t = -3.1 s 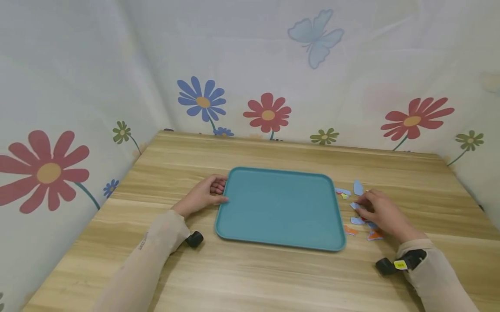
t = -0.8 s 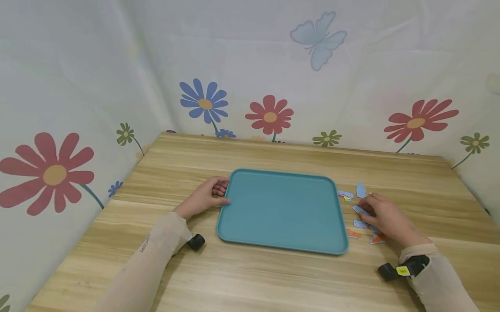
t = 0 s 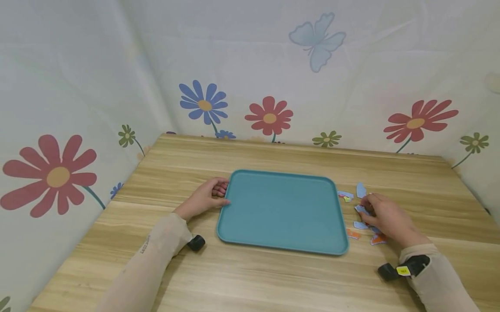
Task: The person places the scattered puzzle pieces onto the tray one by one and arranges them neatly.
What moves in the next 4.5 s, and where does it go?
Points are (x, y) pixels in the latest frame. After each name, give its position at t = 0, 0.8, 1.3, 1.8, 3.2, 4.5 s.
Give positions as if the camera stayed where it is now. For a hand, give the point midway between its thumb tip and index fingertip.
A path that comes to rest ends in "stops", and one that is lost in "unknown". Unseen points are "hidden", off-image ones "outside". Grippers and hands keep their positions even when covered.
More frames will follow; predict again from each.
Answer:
light blue curved puzzle piece: (362, 210) (362, 197) (335, 186) (303, 188) (266, 197) (270, 197)
right hand: (353, 208) (350, 196) (328, 186) (296, 188) (261, 195) (281, 185)

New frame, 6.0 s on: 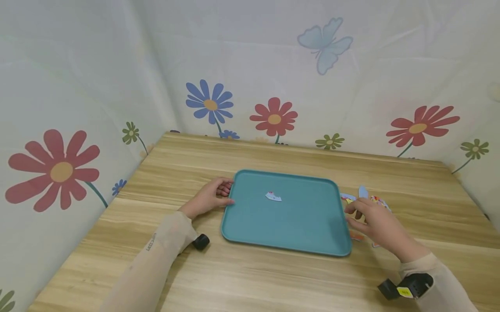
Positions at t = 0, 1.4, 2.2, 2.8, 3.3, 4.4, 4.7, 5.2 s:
orange puzzle piece: (356, 237) (356, 235) (357, 232) (357, 217) (343, 206) (299, 204) (289, 205) (277, 207)
right hand: (339, 216) (344, 231) (350, 230) (349, 217) (334, 206) (293, 202) (284, 203) (271, 206)

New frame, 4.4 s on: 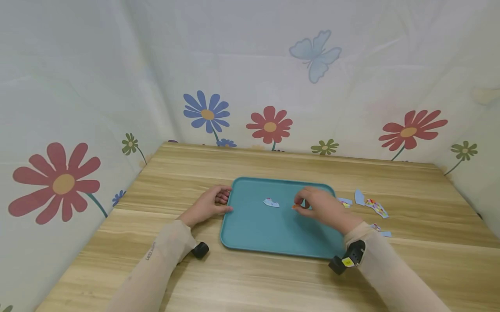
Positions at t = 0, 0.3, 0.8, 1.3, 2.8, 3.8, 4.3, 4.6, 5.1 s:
orange puzzle piece: (296, 208) (286, 210) (275, 212) stops
right hand: (290, 206) (281, 208) (269, 212) (264, 212) (276, 202) (308, 193) (325, 193) (331, 196) (334, 199)

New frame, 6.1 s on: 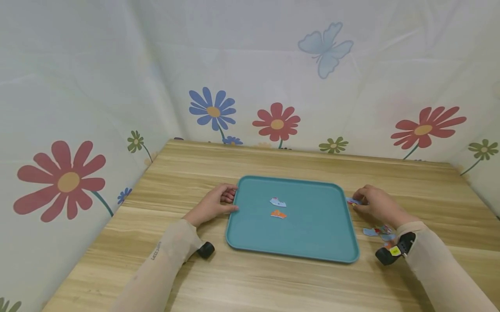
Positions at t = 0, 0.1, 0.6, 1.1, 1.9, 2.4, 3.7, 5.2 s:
blue puzzle piece with yellow and red patches: (354, 202) (354, 202) (354, 202) (357, 196) (346, 191) (326, 193) (297, 201) (295, 201)
right hand: (346, 203) (346, 203) (347, 204) (349, 198) (339, 193) (320, 196) (292, 202) (293, 198)

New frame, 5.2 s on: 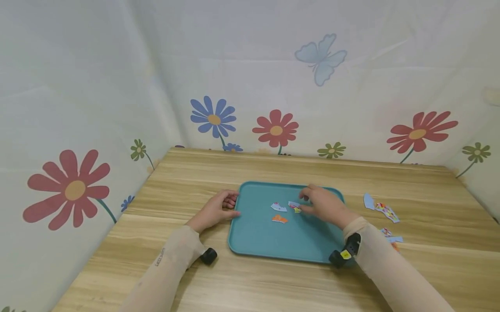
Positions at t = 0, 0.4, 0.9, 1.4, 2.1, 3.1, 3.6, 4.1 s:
right hand: (294, 203) (301, 199) (310, 199) (327, 204) (345, 216) (357, 232) (358, 232) (361, 233)

